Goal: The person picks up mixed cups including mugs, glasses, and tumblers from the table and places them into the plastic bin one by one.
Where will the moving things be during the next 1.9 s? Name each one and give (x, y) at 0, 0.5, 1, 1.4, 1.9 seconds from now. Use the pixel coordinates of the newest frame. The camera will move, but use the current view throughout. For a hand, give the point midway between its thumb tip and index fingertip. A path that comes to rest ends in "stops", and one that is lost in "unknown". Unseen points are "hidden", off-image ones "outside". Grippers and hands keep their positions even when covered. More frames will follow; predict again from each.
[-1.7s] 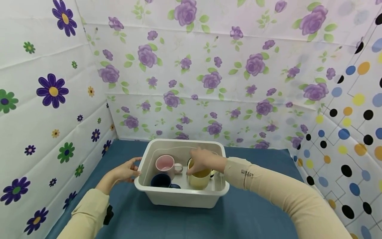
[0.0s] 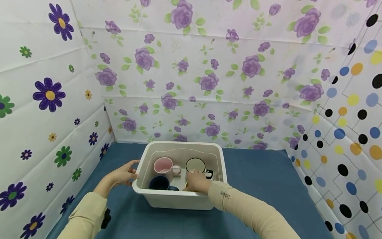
right hand: (184, 182) (186, 186) (188, 187) (188, 182) (193, 178)

